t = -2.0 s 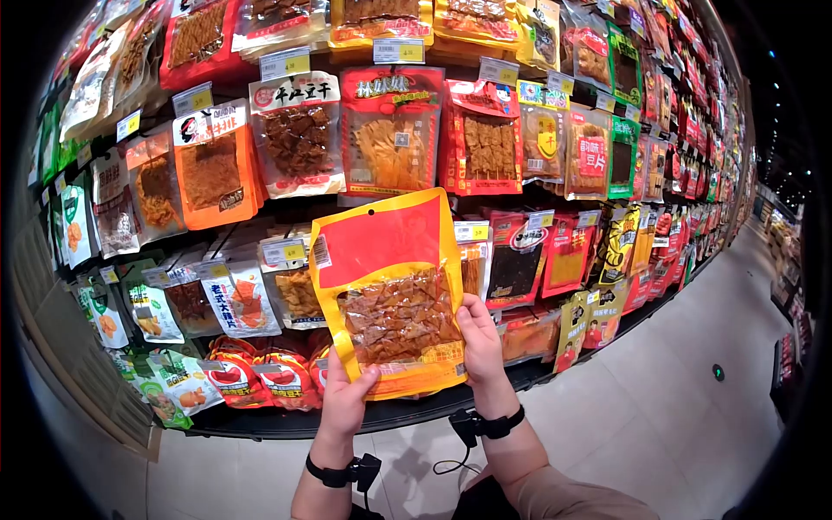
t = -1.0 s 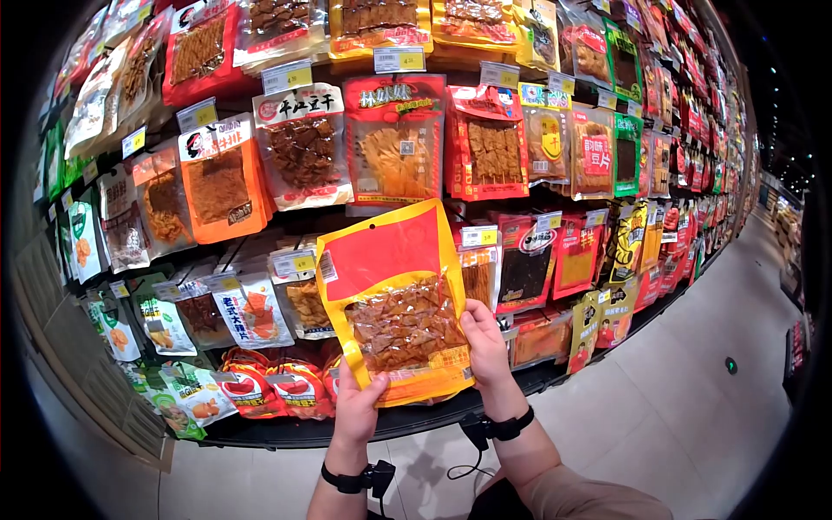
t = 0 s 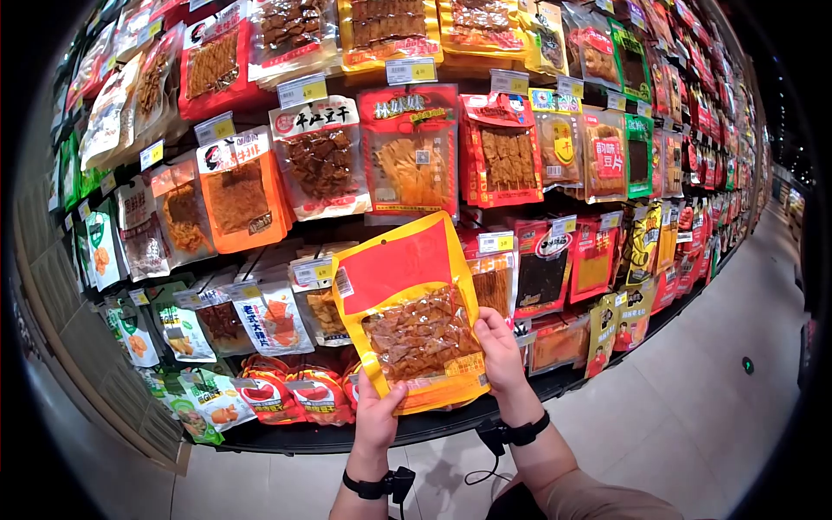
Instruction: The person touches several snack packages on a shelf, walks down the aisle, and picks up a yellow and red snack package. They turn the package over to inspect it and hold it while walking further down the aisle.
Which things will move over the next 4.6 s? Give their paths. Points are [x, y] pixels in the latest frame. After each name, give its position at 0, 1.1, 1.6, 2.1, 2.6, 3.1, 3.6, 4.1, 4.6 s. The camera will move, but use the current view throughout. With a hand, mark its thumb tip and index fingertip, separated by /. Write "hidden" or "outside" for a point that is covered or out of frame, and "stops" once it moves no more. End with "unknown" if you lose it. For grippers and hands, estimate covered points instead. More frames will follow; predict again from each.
yellow and red snack package: [412, 313] [404, 316] [402, 316] [395, 319] [396, 319] [397, 321] [396, 322] [371, 324] [397, 324]
left hand: [403, 383]/[382, 350] [396, 385]/[375, 354] [397, 384]/[376, 353] [391, 386]/[371, 355] [391, 386]/[369, 356] [392, 388]/[368, 356] [391, 389]/[368, 357] [369, 391]/[344, 362] [391, 389]/[366, 360]

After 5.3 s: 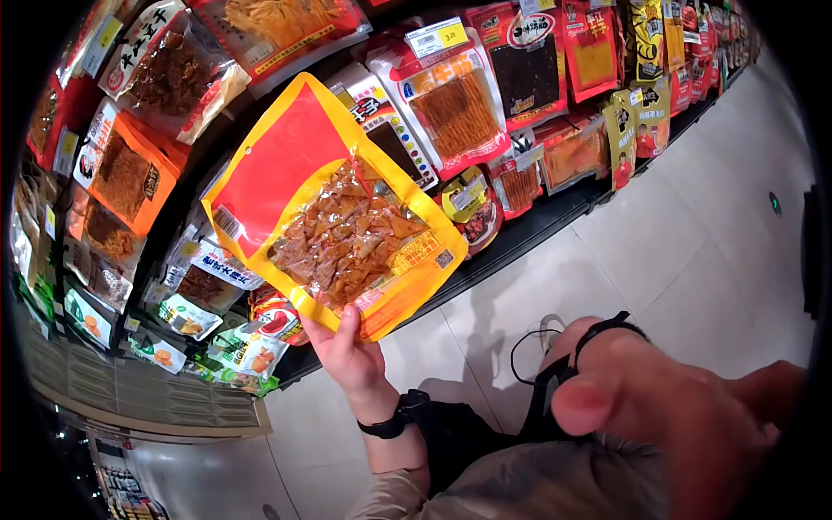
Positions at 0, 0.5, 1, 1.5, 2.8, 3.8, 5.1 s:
yellow and red snack package: [328, 211] [325, 211] [324, 212] hidden [318, 225] [317, 228] [310, 236]

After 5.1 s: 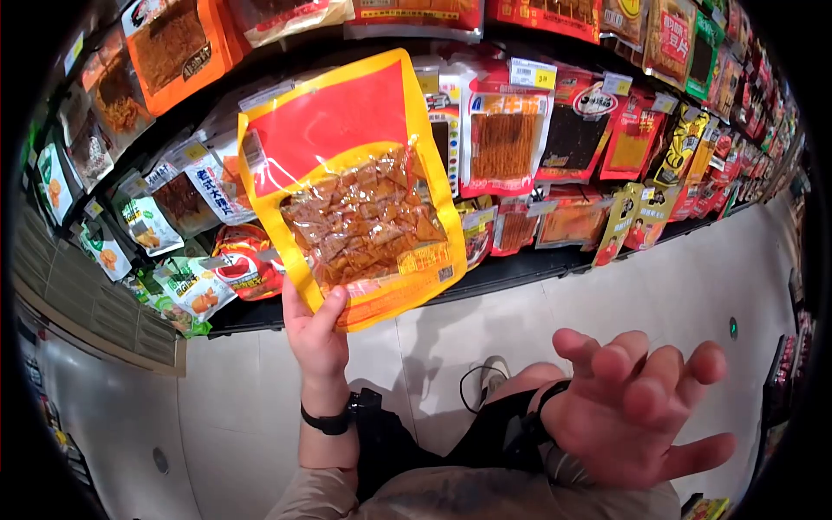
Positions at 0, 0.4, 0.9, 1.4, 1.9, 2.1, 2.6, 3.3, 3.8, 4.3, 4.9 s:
yellow and red snack package: [354, 191] [366, 183] [329, 149] [230, 112] [72, 143] hidden hidden hidden [258, 120] [297, 208] [299, 128]
left hand: [338, 289]/[309, 247] [352, 278]/[324, 238] [313, 230]/[286, 200] [188, 188]/[184, 168] [35, 237]/[46, 213] unknown
right hand: [716, 444]/[717, 343] [734, 389]/[710, 268] [666, 185]/[583, 112] [520, 76]/[496, 80] unknown

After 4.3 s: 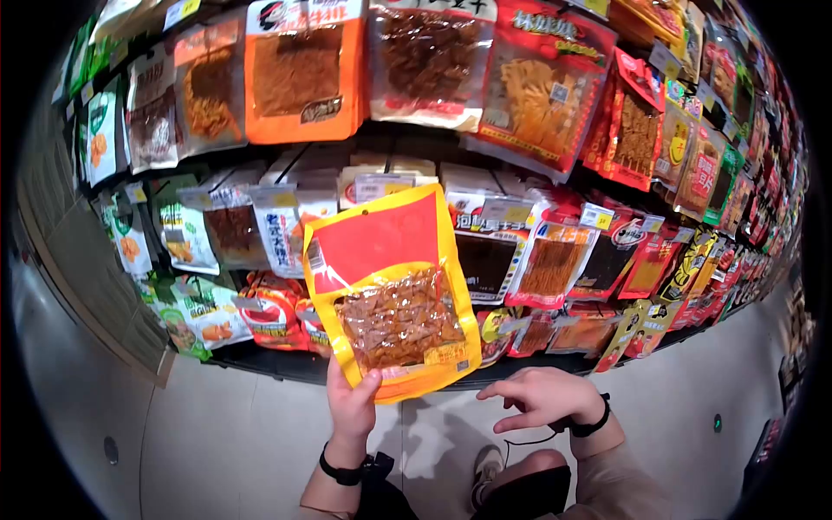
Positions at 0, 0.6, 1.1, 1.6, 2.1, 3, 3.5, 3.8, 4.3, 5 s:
yellow and red snack package: [391, 294] [428, 230] outside hidden hidden hidden hidden hidden hidden hidden
left hand: [376, 372]/[357, 337] [407, 319]/[382, 278] [456, 8]/outside unknown
right hand: [500, 426]/[487, 394] [556, 367]/[528, 337] [762, 137]/[709, 128] unknown

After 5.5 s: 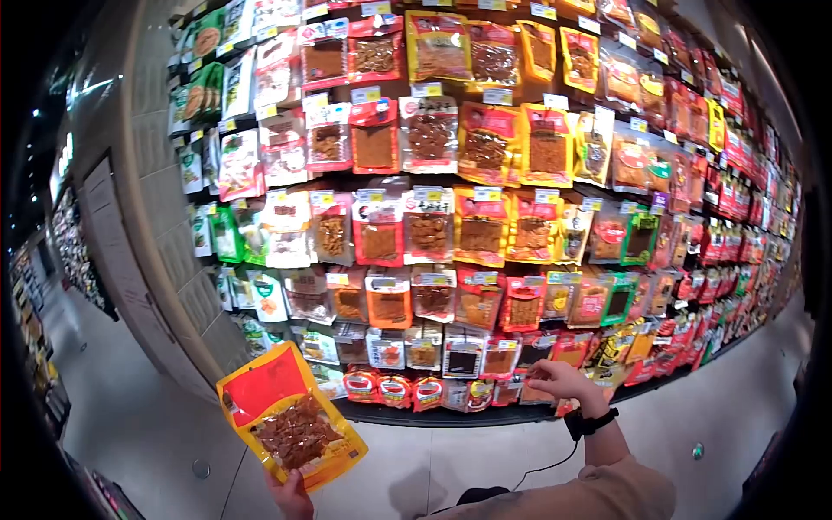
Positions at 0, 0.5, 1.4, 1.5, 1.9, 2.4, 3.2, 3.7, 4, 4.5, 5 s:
yellow and red snack package: [289, 420] [351, 429] [589, 393] [589, 388] [571, 402] [562, 401] [575, 403] [570, 409] [569, 410] [569, 419] [560, 444]
left hand: [292, 474]/[274, 457] [355, 482]/[327, 463] [566, 449]/[558, 419] [566, 446]/[558, 416] [546, 454]/[536, 422] [539, 453]/[529, 422] [550, 450]/[541, 420] [547, 457]/[539, 428] [544, 461]/[536, 433] [547, 473]/[537, 443] [541, 499]/[528, 473]
right hand: [531, 382]/[533, 371] [581, 396]/[581, 385] outside outside outside outside outside outside outside unknown

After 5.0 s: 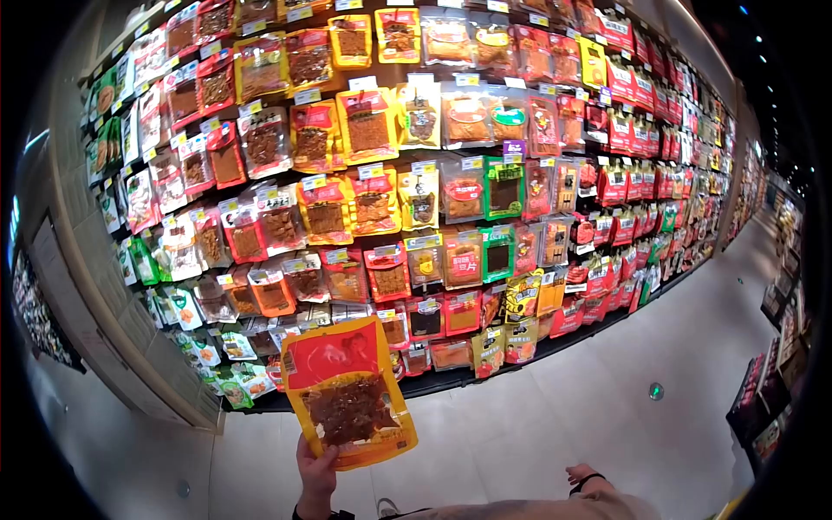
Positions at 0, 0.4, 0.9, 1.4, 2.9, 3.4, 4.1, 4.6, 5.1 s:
yellow and red snack package: [347, 394] [320, 410] [200, 447] [178, 454] [241, 438] [260, 441] [297, 430] [269, 437] [275, 432]
left hand: [334, 446]/[317, 418] [309, 462]/[293, 435] [205, 491]/[190, 470] [186, 495]/[170, 475] [245, 483]/[228, 460] [255, 484]/[242, 462] [285, 472]/[275, 450] [262, 482]/[248, 456] [263, 477]/[248, 453]
right hand: [566, 467]/[569, 471] [556, 475]/[559, 478] [489, 476]/[499, 479] [487, 481]/[496, 488] [521, 464]/[530, 466] [534, 475]/[542, 479] [543, 485]/[549, 492] [520, 484]/[528, 490] [514, 487]/[523, 493]

